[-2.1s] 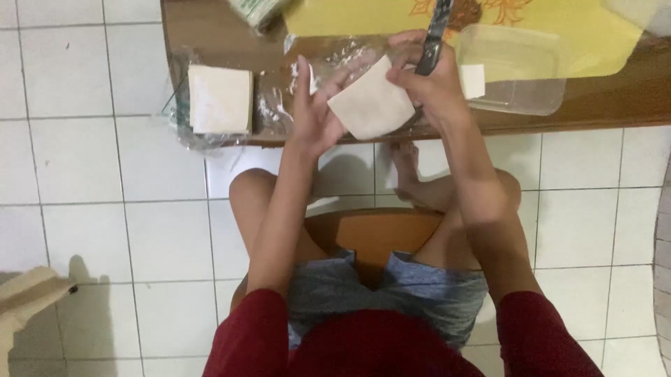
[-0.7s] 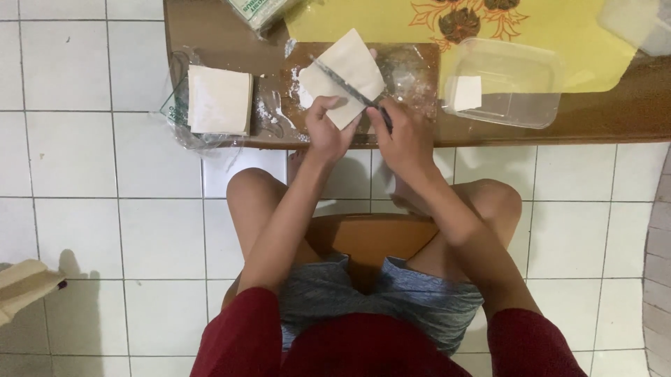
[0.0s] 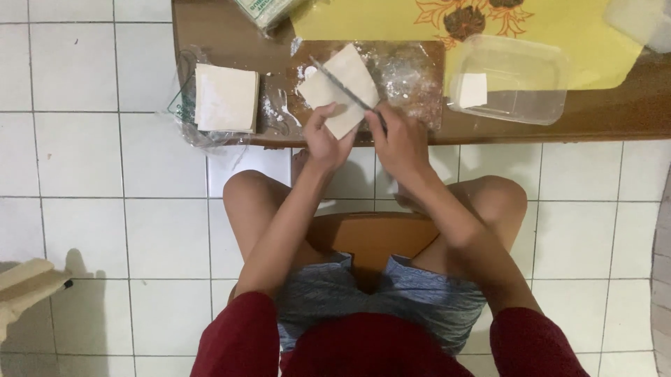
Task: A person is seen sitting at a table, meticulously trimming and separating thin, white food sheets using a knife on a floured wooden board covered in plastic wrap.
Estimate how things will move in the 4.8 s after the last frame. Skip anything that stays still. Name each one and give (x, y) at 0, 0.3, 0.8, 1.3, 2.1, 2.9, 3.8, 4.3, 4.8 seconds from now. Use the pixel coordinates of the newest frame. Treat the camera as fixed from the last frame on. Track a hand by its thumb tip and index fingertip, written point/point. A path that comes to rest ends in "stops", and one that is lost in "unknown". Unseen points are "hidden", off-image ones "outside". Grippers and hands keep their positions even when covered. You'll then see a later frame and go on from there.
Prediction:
square white dough sheet: (339, 89) (336, 89) (328, 80) (324, 80) (328, 81) (329, 78) (338, 99) (384, 80) (377, 101)
black-handled knife: (350, 94) (351, 100) (352, 90) (356, 90) (344, 101) (358, 94) (342, 134) (445, 48) (427, 50)
left hand: (336, 104)/(341, 84) (331, 100)/(335, 84) (316, 76)/(321, 59) (313, 78)/(317, 62) (315, 74)/(322, 57) (316, 63)/(327, 47) (318, 86)/(344, 72) (333, 77)/(364, 74) (371, 101)/(388, 96)
right hand: (366, 111)/(373, 125) (365, 115)/(372, 123) (365, 109)/(377, 115) (369, 106)/(376, 113) (360, 118)/(373, 130) (368, 110)/(375, 121) (359, 126)/(349, 116) (400, 84)/(408, 94) (398, 99)/(405, 100)

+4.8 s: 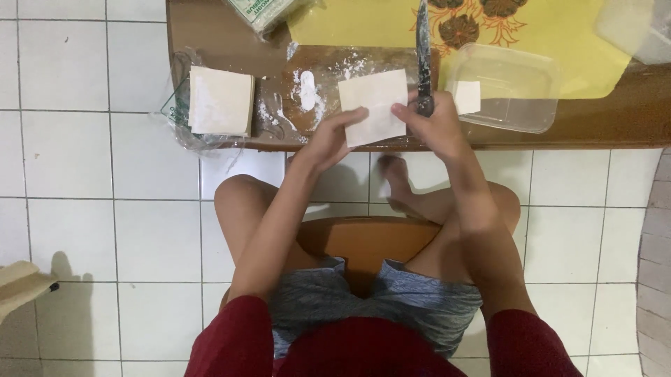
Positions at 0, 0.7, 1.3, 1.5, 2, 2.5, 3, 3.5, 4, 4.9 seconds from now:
square white dough sheet: (374, 107) (356, 93) (324, 77) (323, 77) (322, 76) (316, 76) (313, 74) (318, 73) (320, 76) (332, 82)
black-handled knife: (424, 58) (424, 58) (352, 108) (346, 112) (351, 104) (361, 91) (349, 105) (349, 105) (361, 91) (354, 95)
left hand: (368, 107)/(384, 102) (339, 87)/(353, 68) (295, 79)/(322, 59) (291, 83)/(314, 66) (289, 76)/(313, 62) (282, 75)/(305, 60) (281, 75)/(302, 59) (289, 78)/(306, 61) (286, 76)/(308, 61) (298, 81)/(325, 66)
right hand: (394, 105)/(401, 107) (395, 96)/(400, 98) (373, 121)/(381, 130) (366, 123)/(378, 135) (366, 117)/(376, 123) (379, 109)/(388, 118) (367, 119)/(381, 132) (369, 114)/(376, 131) (378, 109)/(387, 120) (372, 112)/(383, 124)

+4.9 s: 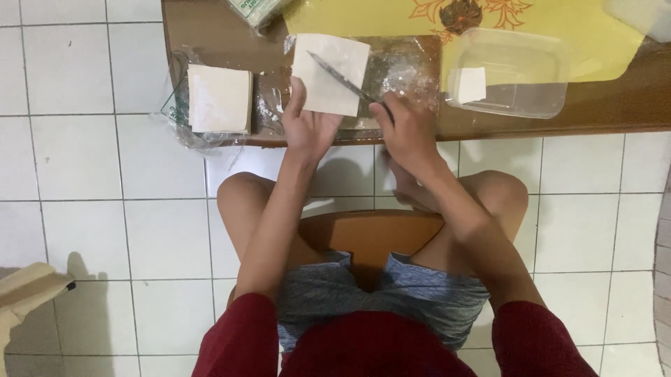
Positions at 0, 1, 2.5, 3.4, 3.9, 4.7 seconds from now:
black-handled knife: (352, 87) (357, 78) (367, 70) (352, 90) (348, 92) (346, 95)
right hand: (371, 104)/(383, 116) (378, 94)/(380, 111) (382, 90)/(392, 103) (373, 105)/(381, 112) (367, 110)/(377, 112) (367, 112)/(377, 113)

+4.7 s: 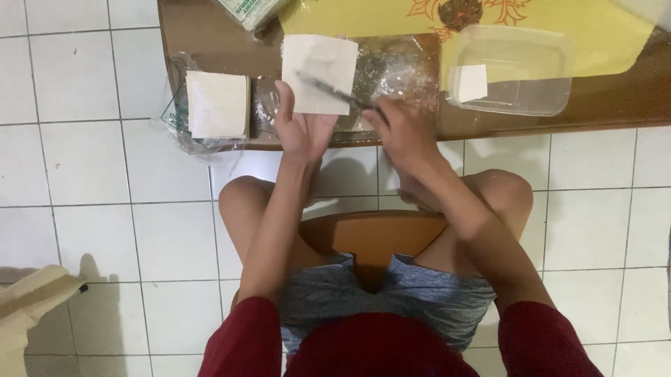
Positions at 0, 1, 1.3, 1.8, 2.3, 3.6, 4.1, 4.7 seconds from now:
square white dough sheet: (319, 74) (302, 68) (304, 69) (300, 69) (308, 70) (316, 73) (322, 74) (323, 77)
black-handled knife: (343, 97) (333, 105) (337, 100) (337, 98) (334, 104) (363, 75) (355, 89) (355, 79)
left hand: (280, 77)/(306, 56) (264, 73)/(287, 52) (265, 78)/(302, 51) (259, 77)/(293, 48) (269, 78)/(299, 48) (275, 75)/(305, 55) (285, 74)/(314, 54) (281, 72)/(310, 50)
right hand: (364, 114)/(375, 114) (354, 122)/(367, 128) (361, 116)/(368, 121) (361, 117)/(372, 118) (356, 121)/(367, 123) (376, 96)/(387, 103) (368, 104)/(377, 110) (371, 99)/(382, 109)

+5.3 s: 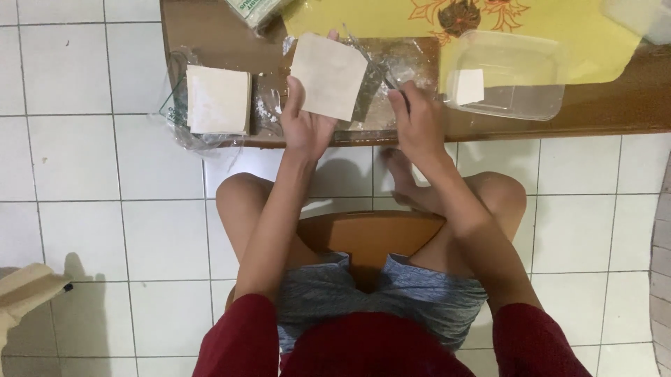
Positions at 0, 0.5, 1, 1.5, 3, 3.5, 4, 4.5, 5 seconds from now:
square white dough sheet: (327, 76) (351, 76) (370, 116) (367, 94) (320, 63) (326, 77) stops
black-handled knife: (380, 68) (407, 52) (450, 33) (421, 38) (355, 86) (337, 104) (345, 99) (358, 83) (355, 82)
left hand: (285, 61)/(317, 40) (302, 73)/(322, 46) (337, 83)/(364, 84) (344, 89)/(364, 75) (289, 74)/(309, 56) (293, 61)/(321, 43) (293, 65)/(323, 45) (288, 66)/(320, 50) (290, 73)/(318, 55)
right hand: (393, 90)/(398, 107) (370, 103)/(381, 97) (392, 79)/(412, 65) (411, 61)/(408, 73) (372, 105)/(373, 114) (357, 122)/(364, 130) (361, 114)/(366, 120) (370, 103)/(375, 105) (372, 102)/(378, 107)

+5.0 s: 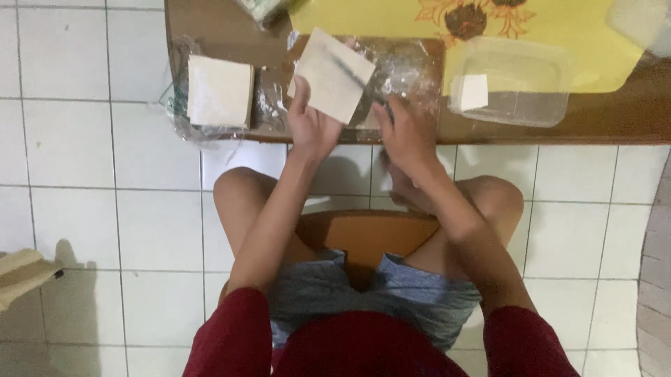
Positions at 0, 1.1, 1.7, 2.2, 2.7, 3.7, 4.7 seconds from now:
black-handled knife: (360, 81) (395, 71) (388, 69) (377, 78) (366, 88) (387, 87) (365, 84)
left hand: (294, 68)/(324, 51) (286, 66)/(317, 34) (287, 70)/(319, 39) (292, 73)/(321, 51) (296, 72)/(334, 43) (291, 67)/(327, 54) (292, 54)/(334, 42)
right hand: (376, 101)/(382, 107) (403, 89)/(405, 98) (399, 91)/(402, 96) (388, 97)/(393, 103) (379, 106)/(380, 108) (384, 97)/(388, 108) (373, 105)/(383, 109)

